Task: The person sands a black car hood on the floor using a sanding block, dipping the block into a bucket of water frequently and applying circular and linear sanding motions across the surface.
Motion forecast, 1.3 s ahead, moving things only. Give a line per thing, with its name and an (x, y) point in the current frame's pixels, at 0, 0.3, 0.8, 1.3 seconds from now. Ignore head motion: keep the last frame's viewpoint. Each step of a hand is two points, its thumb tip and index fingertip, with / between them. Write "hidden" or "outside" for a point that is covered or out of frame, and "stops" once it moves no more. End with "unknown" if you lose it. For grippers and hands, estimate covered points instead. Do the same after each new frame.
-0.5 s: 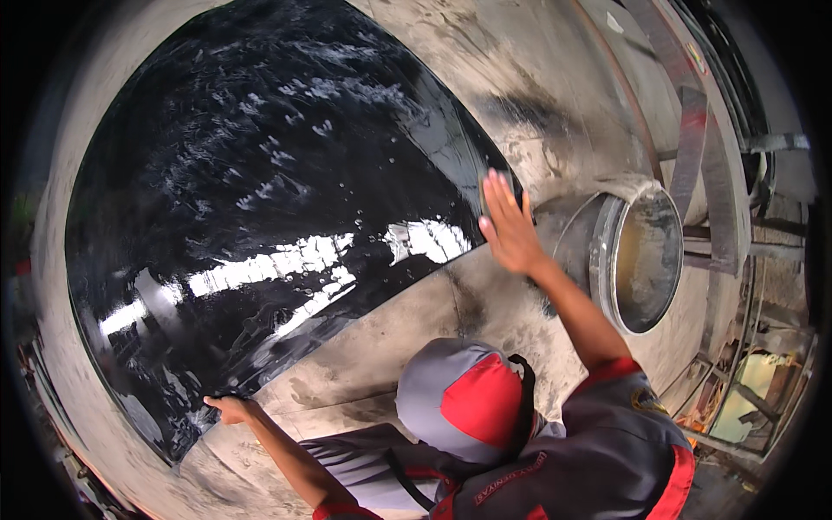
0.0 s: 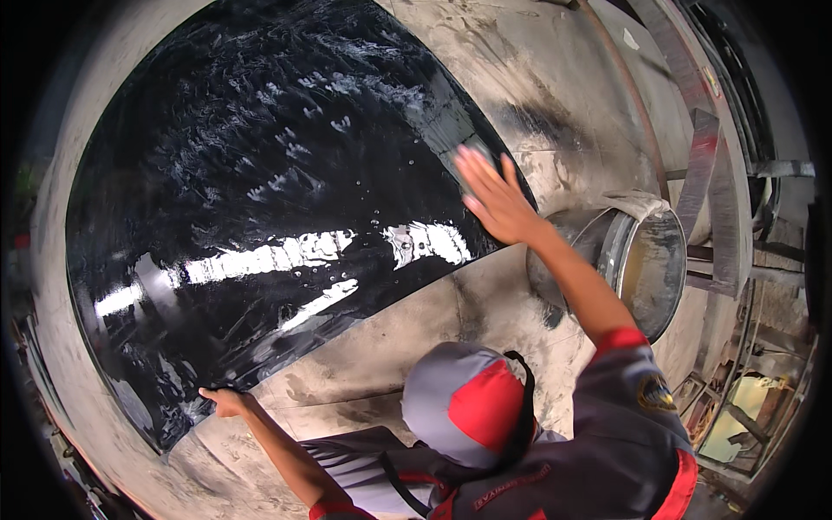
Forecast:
right hand: (470, 198)/(462, 159) (482, 258)/(472, 219) (518, 242)/(529, 207) (484, 253)/(494, 214)

